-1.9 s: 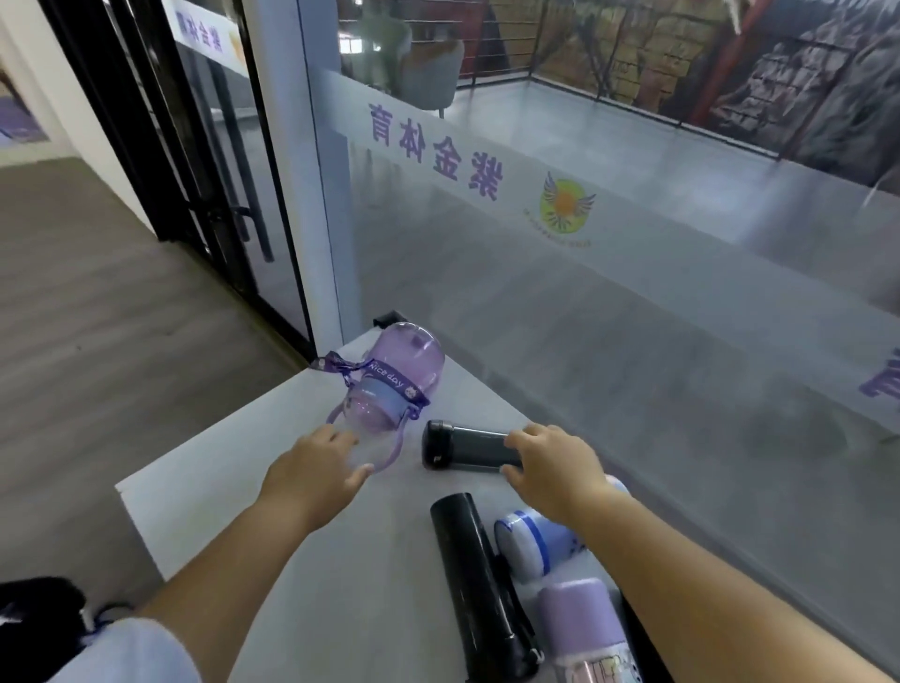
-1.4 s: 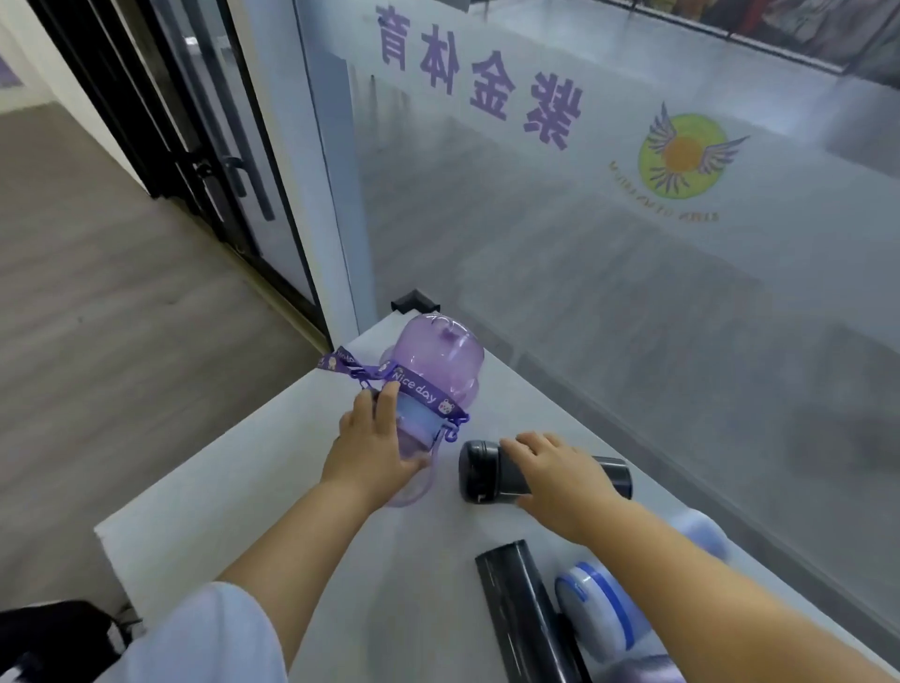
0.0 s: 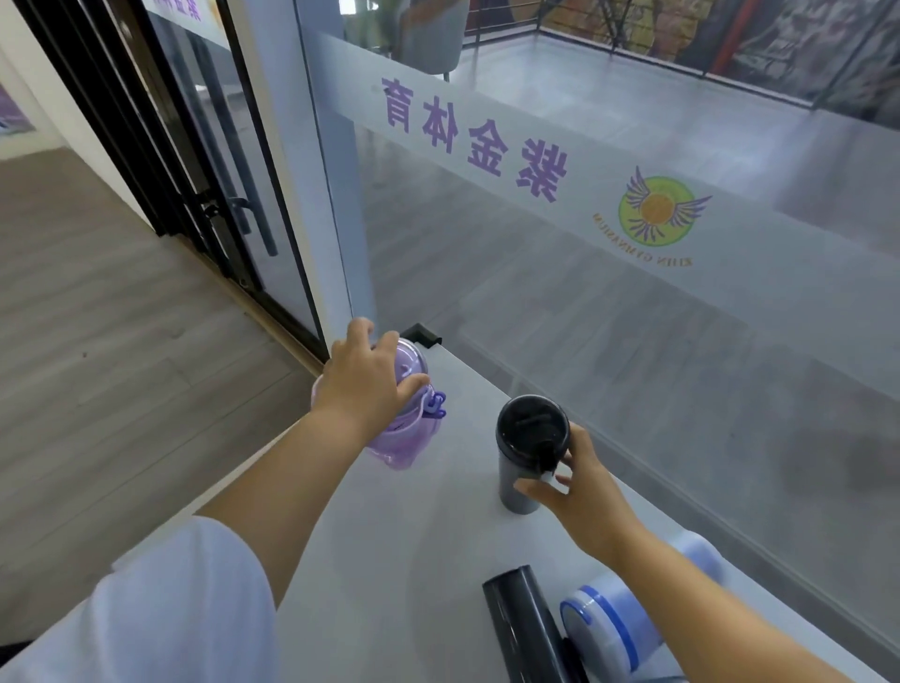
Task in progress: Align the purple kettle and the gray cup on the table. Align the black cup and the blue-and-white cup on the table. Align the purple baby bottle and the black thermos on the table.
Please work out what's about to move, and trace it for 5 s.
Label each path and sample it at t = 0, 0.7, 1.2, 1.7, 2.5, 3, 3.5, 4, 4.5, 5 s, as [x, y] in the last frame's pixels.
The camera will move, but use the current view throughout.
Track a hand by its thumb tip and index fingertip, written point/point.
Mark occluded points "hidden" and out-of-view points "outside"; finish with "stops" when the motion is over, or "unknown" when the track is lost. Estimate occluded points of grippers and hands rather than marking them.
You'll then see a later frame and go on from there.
purple kettle with strap: [398, 408] [379, 384] stops
gray tumbler with black lid: [527, 451] [544, 467] stops
black cup with wrist strap: [529, 631] [529, 631] outside [526, 656] [481, 572] [466, 563] [444, 557] stops
blue-and-white cup: [633, 608] [633, 608] [641, 609] [633, 592] [657, 545] [643, 564] stops
left hand: [427, 373]/[393, 337] [448, 448]/[429, 425] outside/[558, 667] outside/[543, 647] [521, 662]/[483, 595] [502, 669]/[457, 605] outside outside outside outside
right hand: [519, 482]/[540, 424] [567, 509]/[581, 469] [661, 650]/[621, 578] [643, 645]/[595, 558] [637, 581]/[683, 515] [622, 612]/[665, 542] outside outside outside outside

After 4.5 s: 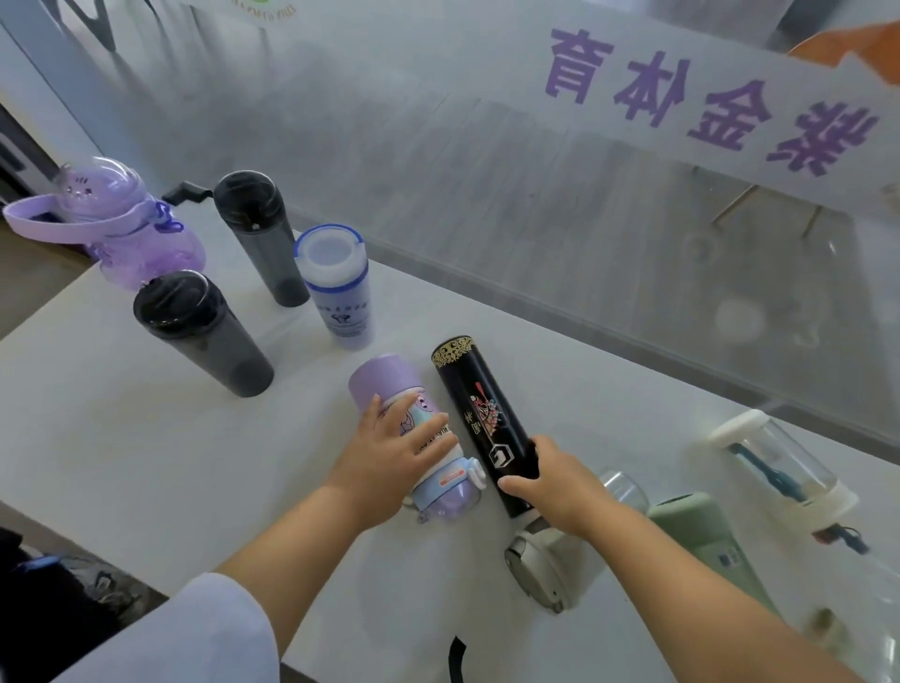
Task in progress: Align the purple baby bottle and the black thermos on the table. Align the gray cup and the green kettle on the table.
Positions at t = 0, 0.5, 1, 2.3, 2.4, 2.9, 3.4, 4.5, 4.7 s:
purple cartoon baby bottle: [418, 437] [403, 408] [366, 385] stops
black thermos with gold trim: [487, 423] [528, 377] [486, 343] [472, 333] stops
clear cup with gray sleeve and lid: [568, 546] [568, 546] [568, 546] [550, 497] [554, 498] [575, 483] [559, 503] [551, 494] [517, 475]
green water bottle: [714, 552] [714, 552] [714, 552] [714, 552] [714, 552] [750, 634] [747, 636] [686, 614] [659, 598]
left hand: [378, 506]/[431, 444] [434, 455]/[410, 383] [408, 409]/[357, 362] [562, 554]/[536, 473] [565, 563]/[540, 484] [603, 546]/[583, 469] [629, 579]/[599, 485] [593, 567]/[608, 488] [554, 545]/[569, 470]
right hand: [497, 478]/[521, 451] [545, 397]/[575, 348] [482, 343]/[499, 272] [669, 504]/[677, 476] [701, 544]/[713, 512] [750, 674]/[788, 596] outside/[772, 604] [731, 638]/[643, 579] [710, 650]/[631, 588]

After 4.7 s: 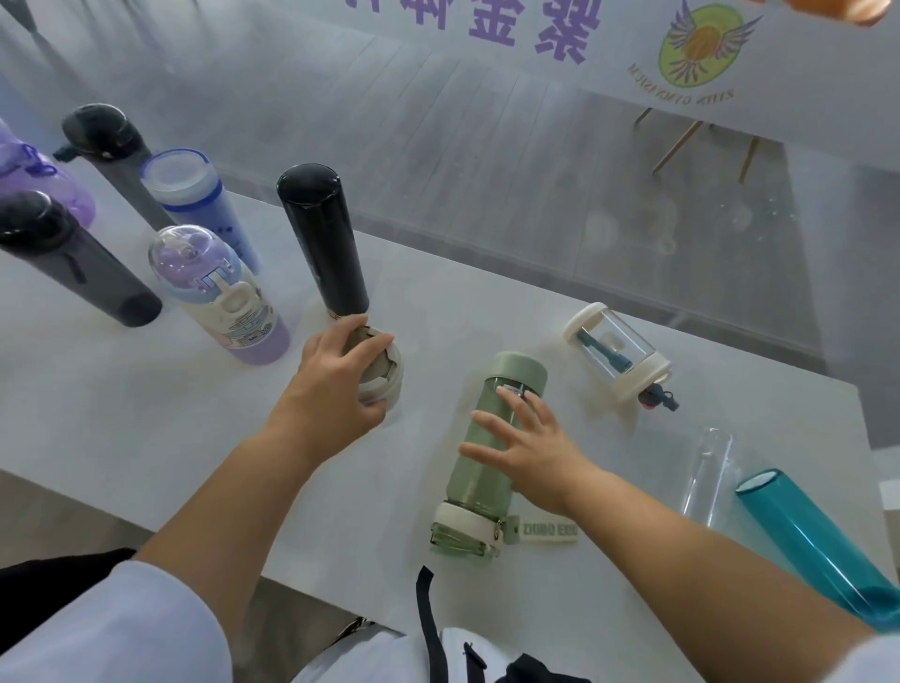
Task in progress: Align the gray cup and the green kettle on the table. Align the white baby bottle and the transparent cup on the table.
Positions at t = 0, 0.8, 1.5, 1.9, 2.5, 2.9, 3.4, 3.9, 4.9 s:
clear cup with gray sleeve and lid: [373, 366] [348, 354] [350, 351] [344, 376] stops
green water bottle: [489, 453] [481, 324] [492, 350] [498, 347] stops
transparent bottle with gray cap: [706, 480] [706, 480] [706, 480] [706, 480] [706, 480] [690, 514] [684, 489] [744, 410] [772, 403]
left hand: [374, 402]/[386, 340] [353, 392]/[341, 324] [354, 389]/[340, 343] [427, 410]/[410, 382] [636, 479]/[621, 439] [627, 413]/[662, 355] [610, 400]/[648, 354] [665, 379]/[643, 308] [625, 408]/[594, 379]
right hand: [534, 493]/[469, 450] [461, 360]/[488, 317] [471, 392]/[499, 348] [545, 404]/[556, 374] [754, 534]/[729, 491] [764, 566]/[702, 525] [727, 533]/[679, 489] [739, 440]/[757, 391] [779, 458]/[787, 430]

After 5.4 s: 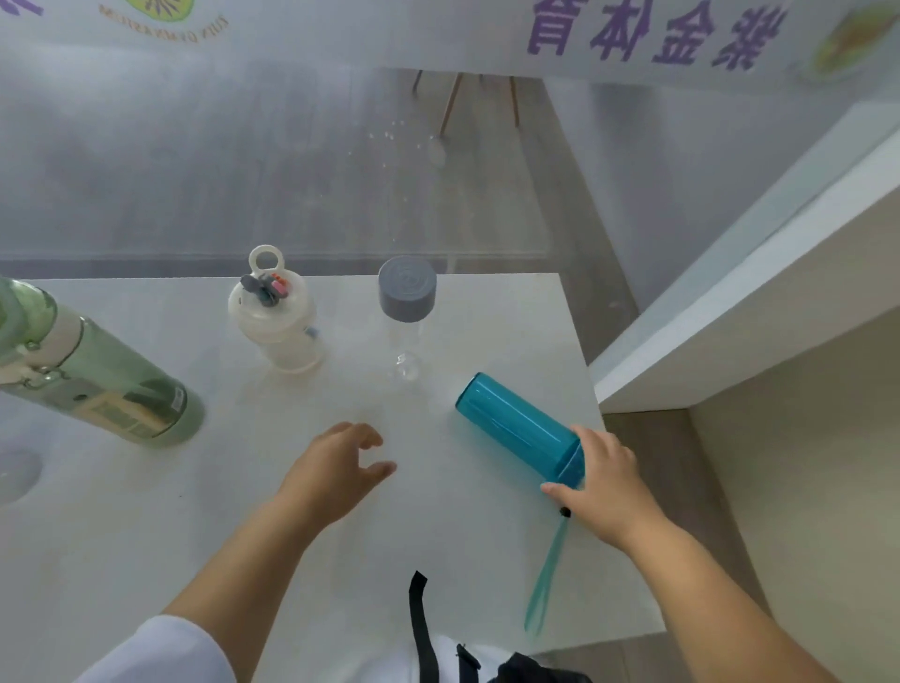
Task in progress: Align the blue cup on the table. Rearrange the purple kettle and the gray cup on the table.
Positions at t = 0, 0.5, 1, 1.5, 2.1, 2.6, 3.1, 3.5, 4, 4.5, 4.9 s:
teal blue bottle with strap: [523, 430] [522, 410] [516, 371] [505, 369] [507, 368] [507, 368] hidden hidden hidden hidden hidden
left hand: [392, 458]/[379, 439] [392, 468]/[384, 446] [374, 455]/[365, 433] [374, 454]/[363, 433] [266, 481]/[249, 445] outside outside outside outside outside outside
right hand: [543, 480]/[567, 426] [538, 449]/[569, 384] [512, 376]/[532, 310] [495, 378]/[512, 304] [390, 411]/[394, 351] [65, 542]/[89, 466] outside outside outside outside outside

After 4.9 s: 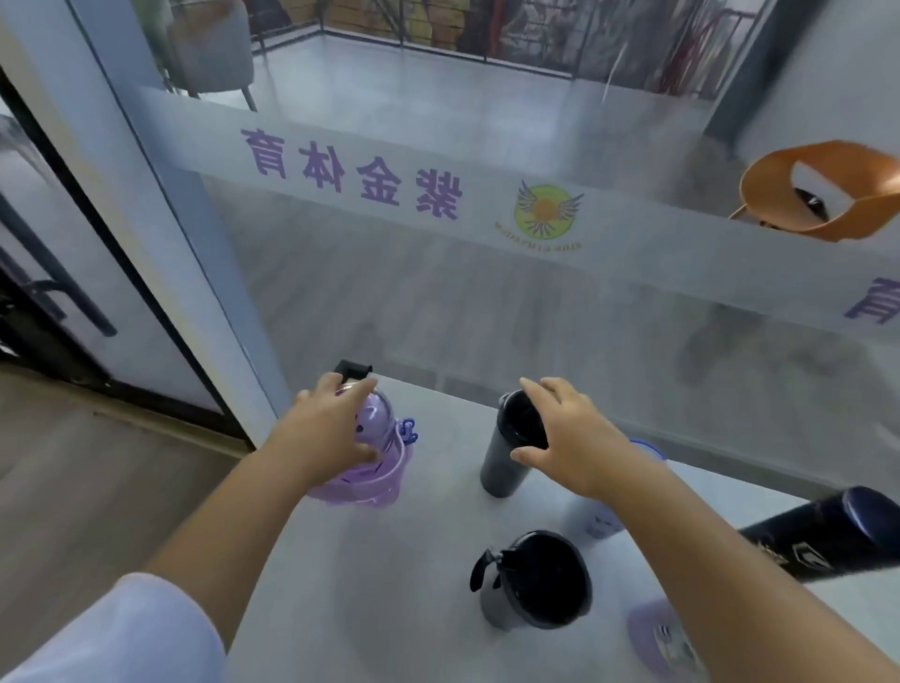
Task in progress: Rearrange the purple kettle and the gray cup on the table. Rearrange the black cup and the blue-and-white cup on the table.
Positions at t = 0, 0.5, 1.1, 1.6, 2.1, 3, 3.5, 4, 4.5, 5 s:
purple kettle with strap: [368, 448] [385, 407] [396, 374] [397, 375] [375, 367] stops
gray tumbler with black lid: [512, 444] [499, 429] [478, 392] stops
black cup with wrist strap: [534, 582] [534, 582] [534, 582] [534, 582] [534, 582] [536, 566] [560, 475] [579, 429] stops
blue-and-white cup: [613, 500] [613, 500] [613, 500] [613, 500] [613, 500] [636, 514] [652, 503] [656, 458] [656, 449] [671, 446]
left hand: [383, 454]/[377, 375] [390, 407]/[396, 338] [401, 369]/[401, 312] [403, 367]/[401, 315] [473, 415]/[464, 391] [588, 614]/[571, 522] [602, 501]/[587, 431] [612, 432]/[602, 375] [607, 427]/[600, 374] [653, 431]/[637, 409]
right hand: [510, 447]/[522, 372] [488, 426]/[501, 366] [467, 379]/[488, 329] [462, 378]/[488, 320] [581, 409]/[592, 375] [636, 517]/[647, 450] [660, 508]/[666, 441] [663, 461]/[674, 409] [668, 453]/[673, 397] [729, 449]/[727, 413]

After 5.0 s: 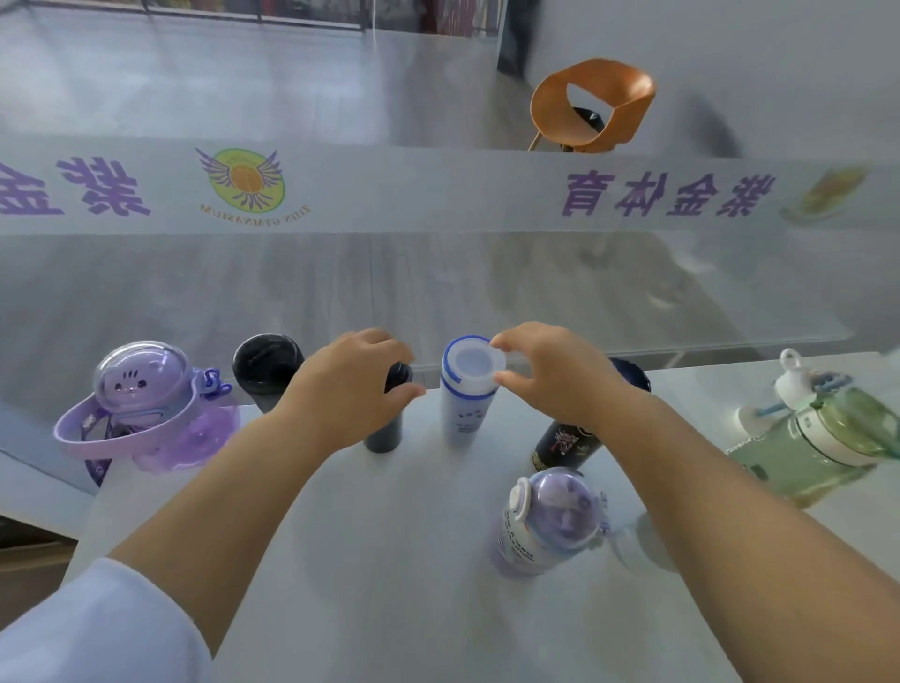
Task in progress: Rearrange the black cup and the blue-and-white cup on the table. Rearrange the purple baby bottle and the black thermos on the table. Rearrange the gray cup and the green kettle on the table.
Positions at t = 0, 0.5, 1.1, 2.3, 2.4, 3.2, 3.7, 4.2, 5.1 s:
purple cartoon baby bottle: [548, 521] [548, 521] [520, 509] [549, 398] [549, 391] [563, 389] stops
black thermos with gold trim: [579, 430] [579, 430] [590, 422] [635, 383] [636, 377] [646, 373] [654, 374] stops
clear cup with gray sleeve and lid: [644, 544] [644, 544] [644, 544] [644, 544] [644, 544] [644, 544] [644, 544] [644, 544] [792, 496]
green water bottle: [813, 451] [813, 451] [813, 451] [813, 451] [813, 451] [813, 451] [813, 451] [784, 466] [792, 452]
left hand: [421, 377]/[408, 360] [549, 473]/[533, 432] [624, 545]/[587, 461] [605, 392]/[579, 334] [600, 383]/[577, 327] [599, 379]/[577, 321] [661, 401]/[635, 365] [757, 534]/[727, 464] [775, 517]/[737, 456]
right hand: [494, 367]/[491, 334] [619, 406]/[616, 381] [614, 422]/[607, 361] [656, 369]/[652, 327] [657, 363]/[654, 324] [670, 360]/[659, 301] [749, 353]/[737, 323] [846, 445]/[836, 410] [879, 446]/[851, 378]

